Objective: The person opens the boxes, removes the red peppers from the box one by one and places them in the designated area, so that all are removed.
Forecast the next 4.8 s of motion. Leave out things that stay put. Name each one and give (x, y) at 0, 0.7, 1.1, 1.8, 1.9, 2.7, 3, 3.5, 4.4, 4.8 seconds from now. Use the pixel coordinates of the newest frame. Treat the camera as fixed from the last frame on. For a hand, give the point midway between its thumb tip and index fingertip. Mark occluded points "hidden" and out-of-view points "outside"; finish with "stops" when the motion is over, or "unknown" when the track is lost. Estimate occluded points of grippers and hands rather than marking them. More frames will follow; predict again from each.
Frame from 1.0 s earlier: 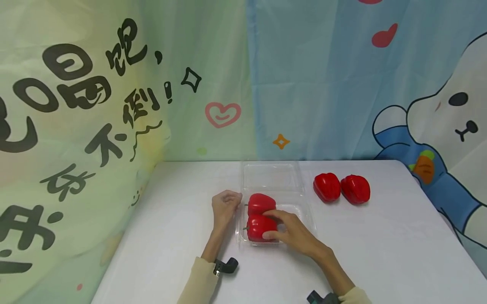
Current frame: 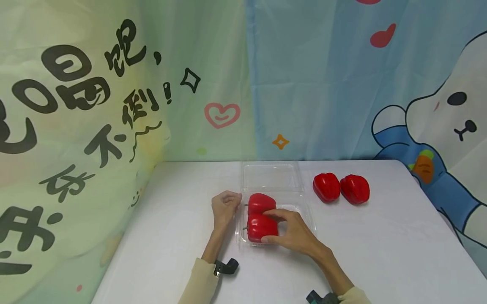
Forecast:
red bell pepper: (263, 228) (264, 224) (268, 218) (291, 207) (292, 207) (305, 205) (309, 205) (318, 204) (336, 214) (340, 217)
right hand: (268, 224) (270, 219) (275, 215) (297, 205) (299, 205) (312, 203) (317, 203) (326, 202) (343, 211) (346, 214)

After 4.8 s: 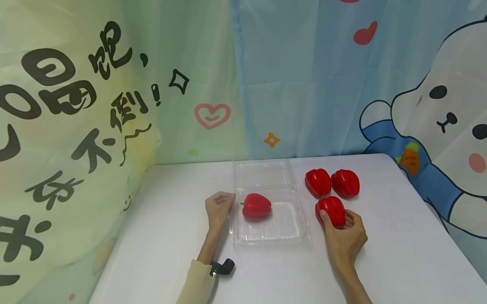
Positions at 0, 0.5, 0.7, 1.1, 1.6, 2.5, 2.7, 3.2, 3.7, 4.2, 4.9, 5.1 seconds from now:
right hand: (337, 208) (335, 209) (334, 210) (332, 214) (333, 214) (298, 202) (287, 204) (276, 205) (271, 204) stops

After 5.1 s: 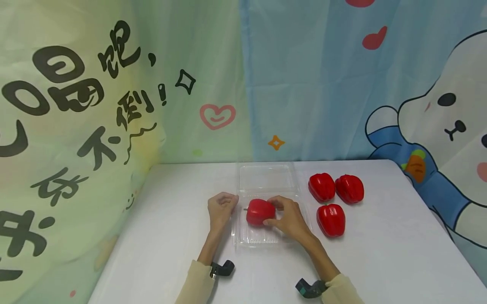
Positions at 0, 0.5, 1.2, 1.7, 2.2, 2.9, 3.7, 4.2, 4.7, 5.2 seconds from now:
red bell pepper: (260, 212) (264, 213) (268, 206) (271, 203) (279, 200) (292, 200) (333, 196) (354, 201) (365, 210) (367, 220)
right hand: (271, 209) (275, 210) (278, 205) (283, 203) (291, 200) (303, 202) (343, 200) (364, 204) (376, 211) (377, 221)

